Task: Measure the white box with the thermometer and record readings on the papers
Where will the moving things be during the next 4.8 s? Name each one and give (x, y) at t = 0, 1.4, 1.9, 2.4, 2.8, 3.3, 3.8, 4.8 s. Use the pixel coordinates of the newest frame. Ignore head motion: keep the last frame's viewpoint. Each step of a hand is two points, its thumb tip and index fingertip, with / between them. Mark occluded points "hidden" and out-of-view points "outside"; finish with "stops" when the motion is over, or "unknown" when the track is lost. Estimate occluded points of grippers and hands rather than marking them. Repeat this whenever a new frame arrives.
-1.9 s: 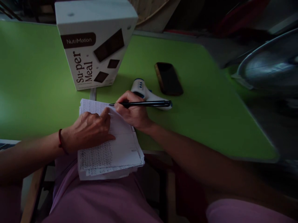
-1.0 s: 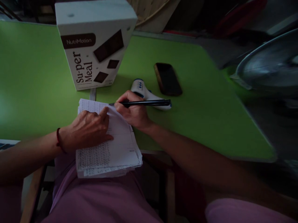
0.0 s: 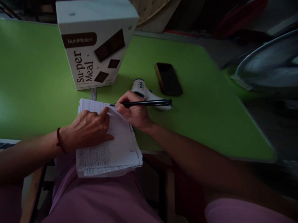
black pen: (142, 103) (120, 106) stops
left hand: (109, 135)/(102, 121) (88, 67)/(77, 46) (48, 73)/(68, 70) unknown
right hand: (116, 103)/(120, 106) (139, 104)/(145, 99) unknown

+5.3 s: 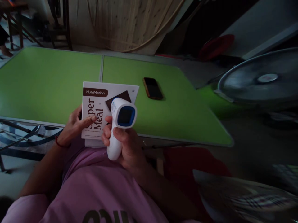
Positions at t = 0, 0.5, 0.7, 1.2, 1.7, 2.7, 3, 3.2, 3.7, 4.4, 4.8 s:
white Super Meal box: (106, 109) (105, 98) (97, 85) (109, 84) (110, 80) stops
white and blue infrared thermometer: (121, 123) (152, 114) (140, 108) (127, 107) (127, 102) stops
black pen: (120, 119) (120, 119) (120, 119) (120, 119) (120, 123) (131, 104) (130, 109) (128, 110) stops
left hand: (98, 119)/(97, 109) (93, 109)/(89, 97) (89, 100)/(82, 86) (100, 93)/(99, 81) (99, 101)/(87, 85) (113, 133)/(111, 116) stops
right hand: (110, 127)/(110, 131) (132, 130)/(130, 124) (134, 117)/(137, 108) (129, 112)/(127, 106) (116, 116)/(115, 113) (114, 105)/(115, 105) (114, 107)/(115, 109) stops

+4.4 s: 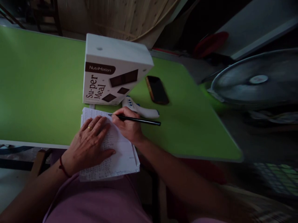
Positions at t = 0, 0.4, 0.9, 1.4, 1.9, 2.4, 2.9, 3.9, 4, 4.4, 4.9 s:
white Super Meal box: (114, 70) (114, 70) (114, 70) (114, 70) (114, 70) (114, 70) (114, 70) (114, 70) (113, 71) (123, 55) hidden
white and blue infrared thermometer: (138, 109) (138, 109) (138, 109) (138, 109) (138, 109) (138, 109) (138, 109) (138, 109) (136, 109) (165, 97) hidden
black pen: (136, 120) (136, 119) (138, 120) (137, 120) (139, 120) (138, 119) (138, 120) (119, 132) stops
left hand: (114, 151)/(110, 126) (114, 151)/(110, 126) (114, 151)/(110, 126) (114, 151)/(110, 126) (114, 151)/(110, 126) (113, 151)/(109, 126) (114, 151)/(110, 126) (89, 102)/(78, 78) (95, 100)/(89, 76) (93, 92)/(78, 66) (85, 179)/(78, 140)
right hand: (114, 114)/(114, 118) (113, 115)/(114, 119) (115, 114)/(116, 118) (114, 115)/(115, 119) (116, 114)/(116, 118) (116, 114)/(116, 118) (116, 115)/(116, 118) (141, 122)/(135, 112) (141, 118)/(138, 105) (150, 114)/(157, 99) unknown

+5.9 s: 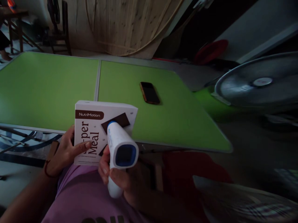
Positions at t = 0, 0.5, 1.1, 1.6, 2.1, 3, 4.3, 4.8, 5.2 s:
white Super Meal box: (102, 131) (102, 132) (96, 108) (104, 95) (104, 92) stops
white and blue infrared thermometer: (120, 155) (120, 156) (135, 124) (123, 112) (122, 111) (119, 110) stops
black pen: (114, 130) (114, 130) (114, 130) (114, 130) (114, 130) (127, 116) (125, 122) stops
left hand: (93, 141)/(88, 129) (93, 143)/(90, 129) (89, 119)/(82, 105) (96, 104)/(93, 92) unknown
right hand: (106, 172)/(106, 166) (106, 172)/(107, 168) (124, 136)/(124, 124) (125, 117)/(123, 109) (127, 116)/(122, 112) (111, 117)/(112, 117) (109, 118)/(110, 121) stops

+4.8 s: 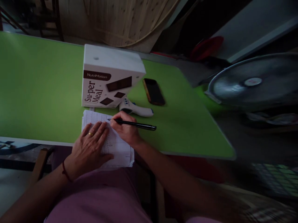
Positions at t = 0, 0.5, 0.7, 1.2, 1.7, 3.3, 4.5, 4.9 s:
black pen: (133, 124) (136, 124) (134, 124) (137, 123) (135, 124) (117, 131) (117, 131) hidden
left hand: (112, 155)/(109, 128) (112, 155)/(108, 129) (112, 155)/(109, 129) (112, 155)/(108, 129) (112, 155)/(108, 129) (96, 103)/(94, 81) (93, 184)/(87, 150) (112, 200)/(94, 157)
right hand: (112, 119)/(113, 123) (113, 119)/(114, 122) (113, 119)/(114, 122) (114, 119)/(115, 121) (114, 119)/(115, 122) (135, 115)/(132, 102) unknown

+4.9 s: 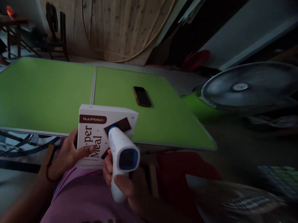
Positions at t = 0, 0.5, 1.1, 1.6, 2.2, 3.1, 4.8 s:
white Super Meal box: (103, 135) (103, 135) (102, 134) (102, 134) (106, 129) (107, 127) (107, 125)
white and blue infrared thermometer: hidden (118, 154) (119, 152) (119, 153) (123, 149) stops
left hand: (97, 146)/(91, 134) (97, 144)/(92, 133) (97, 143)/(92, 134) (99, 144)/(93, 134) (98, 144)/(95, 133) (101, 144)/(99, 134) (100, 144)/(97, 131)

